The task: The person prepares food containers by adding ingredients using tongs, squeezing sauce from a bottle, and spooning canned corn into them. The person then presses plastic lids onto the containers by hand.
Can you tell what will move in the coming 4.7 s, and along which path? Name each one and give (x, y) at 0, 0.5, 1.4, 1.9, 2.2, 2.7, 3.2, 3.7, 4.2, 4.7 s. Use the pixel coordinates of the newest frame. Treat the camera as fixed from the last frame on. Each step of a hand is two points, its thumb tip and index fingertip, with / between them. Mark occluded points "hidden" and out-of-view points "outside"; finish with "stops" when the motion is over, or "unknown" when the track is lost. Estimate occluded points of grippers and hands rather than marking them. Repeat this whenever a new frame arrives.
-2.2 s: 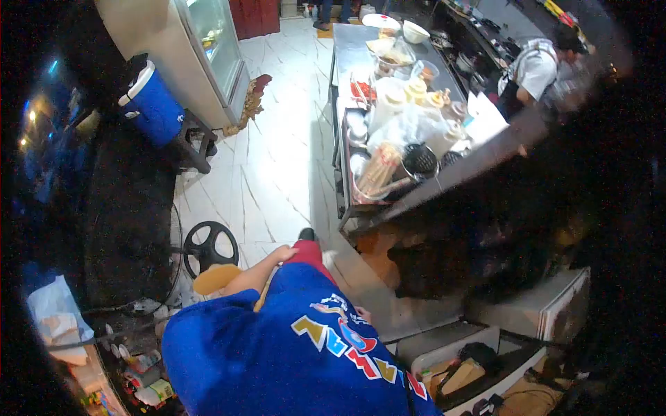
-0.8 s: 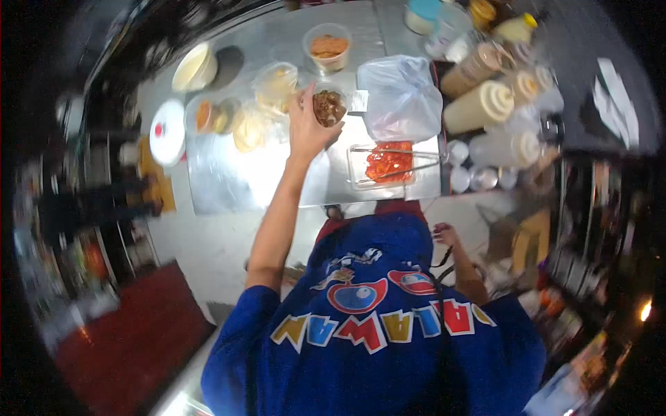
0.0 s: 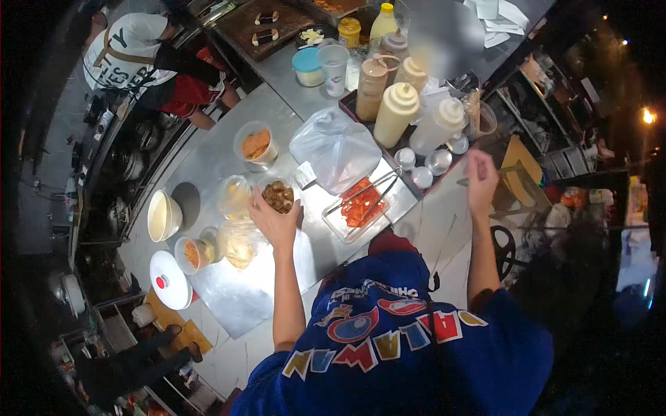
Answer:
clear tub of brown meat: (278, 198) (292, 190) (277, 188) stops
white paper order slip: hidden hidden hidden hidden hidden hidden hidden (203, 119) (258, 205) hidden
left hand: (298, 203)/(256, 186) (311, 194)/(262, 191) (297, 193)/(249, 194) (295, 193)/(251, 195) (291, 203)/(254, 183) (290, 204)/(252, 181) (292, 203)/(255, 181) (292, 205)/(255, 184) (247, 210)/(226, 205) (249, 272)/(259, 265)
right hand: (470, 159)/(468, 156) (437, 125)/(453, 89) (424, 125)/(439, 102) (375, 115)/(414, 103) (374, 116)/(413, 100) (372, 114)/(413, 93) (373, 118)/(413, 98) (378, 114)/(415, 97) (375, 135)/(418, 112) (372, 189)/(370, 177)

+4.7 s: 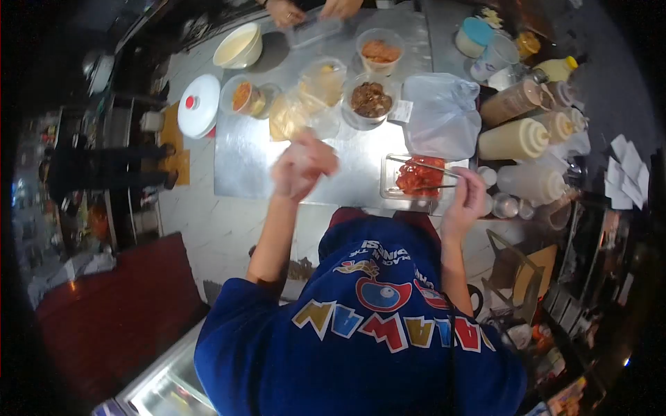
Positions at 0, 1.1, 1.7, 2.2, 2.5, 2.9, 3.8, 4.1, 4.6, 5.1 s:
clear tub of yellow food with orange topping: (245, 97) (245, 97) (245, 97) (245, 97) (245, 97) (243, 93) (337, 143) (338, 138) stops
metal tongs: (427, 176) (427, 176) (427, 176) (427, 176) (427, 176) (427, 176) (427, 176) (426, 177) (440, 183) (438, 202)
left hand: (295, 153)/(309, 155) (346, 235)/(350, 238) (301, 258)/(305, 254) (309, 238)/(315, 236) (261, 155)/(254, 145) (253, 99)/(221, 88) (344, 165)/(312, 126) (336, 175)/(302, 143) (401, 205)/(392, 153) (396, 203)/(392, 157)
right hand: (454, 179)/(460, 167) (409, 217)/(417, 214) (399, 211)/(400, 205) (395, 220)/(397, 203) (395, 222)/(401, 205) (401, 227)/(406, 212) (412, 228)/(416, 215) (447, 195)/(450, 173) (459, 207)/(467, 188) (454, 228)/(466, 215)

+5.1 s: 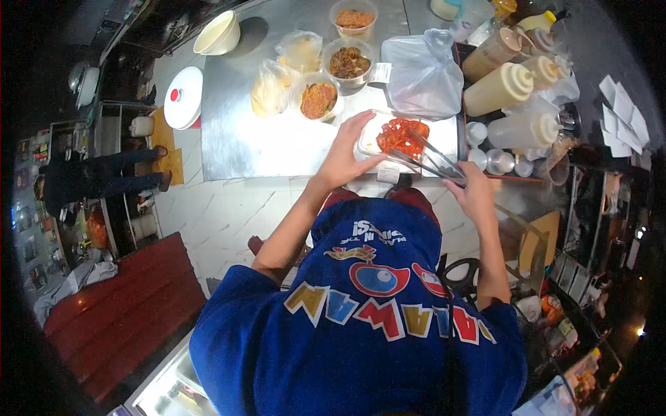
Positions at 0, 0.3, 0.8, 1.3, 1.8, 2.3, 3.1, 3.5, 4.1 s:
metal tongs: (429, 160) (424, 158) (426, 163) (429, 153) (417, 143) (418, 141) (421, 142) (417, 143) (424, 147)
left hand: (382, 158)/(371, 110) (346, 79)/(321, 33) (349, 80)/(348, 27) (349, 83)/(344, 28) (359, 79)/(343, 30) (353, 90)/(356, 35) (353, 88)/(351, 30) stops
right hand: (448, 182)/(459, 168) (439, 181)/(453, 166) (435, 186)/(453, 174) (442, 178)/(457, 164) (440, 161)/(445, 141) (444, 160)/(443, 138) (447, 161)/(447, 140) (440, 156)/(442, 142) (442, 163)/(449, 154)

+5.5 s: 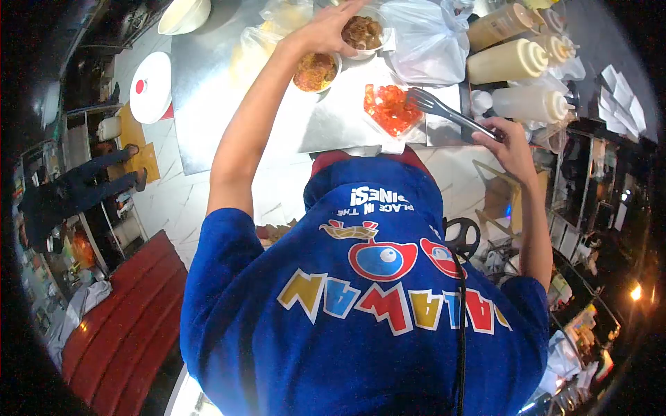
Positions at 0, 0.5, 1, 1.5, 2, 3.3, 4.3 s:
metal tongs: (453, 114) (468, 108) (460, 46) (420, 41) (417, 48) (432, 122) (412, 49)
left hand: (356, 55)/outside (362, 55)/outside (355, 64)/outside (355, 64)/outside (356, 64)/(363, 4) (360, 63)/(368, 8) (359, 64)/(363, 11)
right hand: (477, 136)/(480, 129) (501, 144)/(501, 134) (487, 72)/(490, 66) (447, 61)/(454, 52) (445, 64)/(453, 56) (449, 150)/(455, 148) (437, 64)/(445, 61)

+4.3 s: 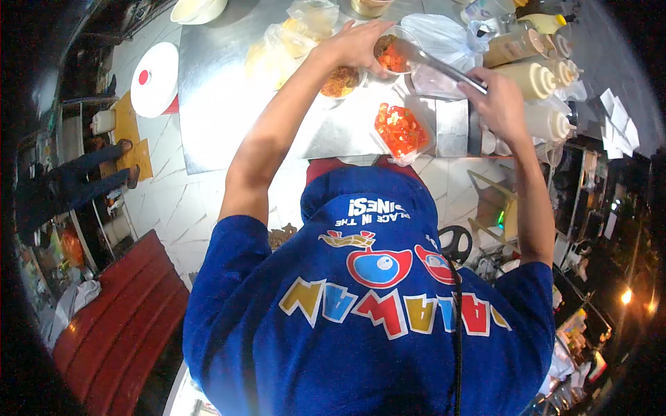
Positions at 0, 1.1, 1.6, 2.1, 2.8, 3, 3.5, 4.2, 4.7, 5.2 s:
metal tongs: (442, 67) (400, 134) (423, 138) (448, 74) (443, 144) (428, 138) (423, 107) (420, 110) (420, 110) hidden
clear rectangular tray of kimchi: (401, 130) (401, 130) (401, 130) (401, 130) (401, 130) (409, 132) (415, 119) (420, 118) (420, 118) hidden
right hand: (464, 84)/(470, 81) (420, 158)/(432, 150) (430, 164)/(439, 163) (462, 104)/(472, 100) (462, 169)/(470, 159) (449, 164)/(460, 148) (450, 128)/(447, 102) (494, 153)/(494, 147) (482, 268)/(480, 266) (571, 300)/(572, 300)

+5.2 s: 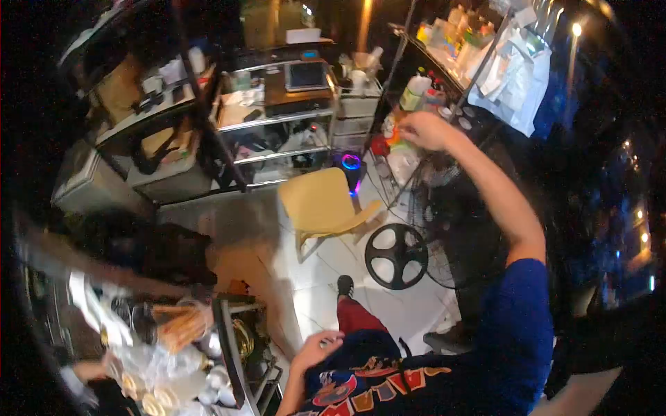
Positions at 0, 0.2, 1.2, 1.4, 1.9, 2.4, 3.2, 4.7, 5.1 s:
clear round plastic lid: hidden hidden hidden (459, 41) (447, 31) (451, 32) hidden outside outside
clear round plastic lid: hidden hidden hidden hidden hidden (467, 33) (463, 35) outside outside
left hand: (340, 343)/(341, 337) (373, 196)/(373, 193) (468, 56)/(464, 42) (462, 45)/(457, 39) (450, 36)/(449, 25) (461, 43)/(454, 29) (469, 55)/(470, 56) outside unknown
right hand: (403, 137)/(403, 130) (439, 115)/(436, 110) (463, 47)/(469, 43) (466, 38)/(470, 34) (468, 48)/(472, 48) (465, 34)/(471, 36) (444, 54)/(451, 50) outside outside

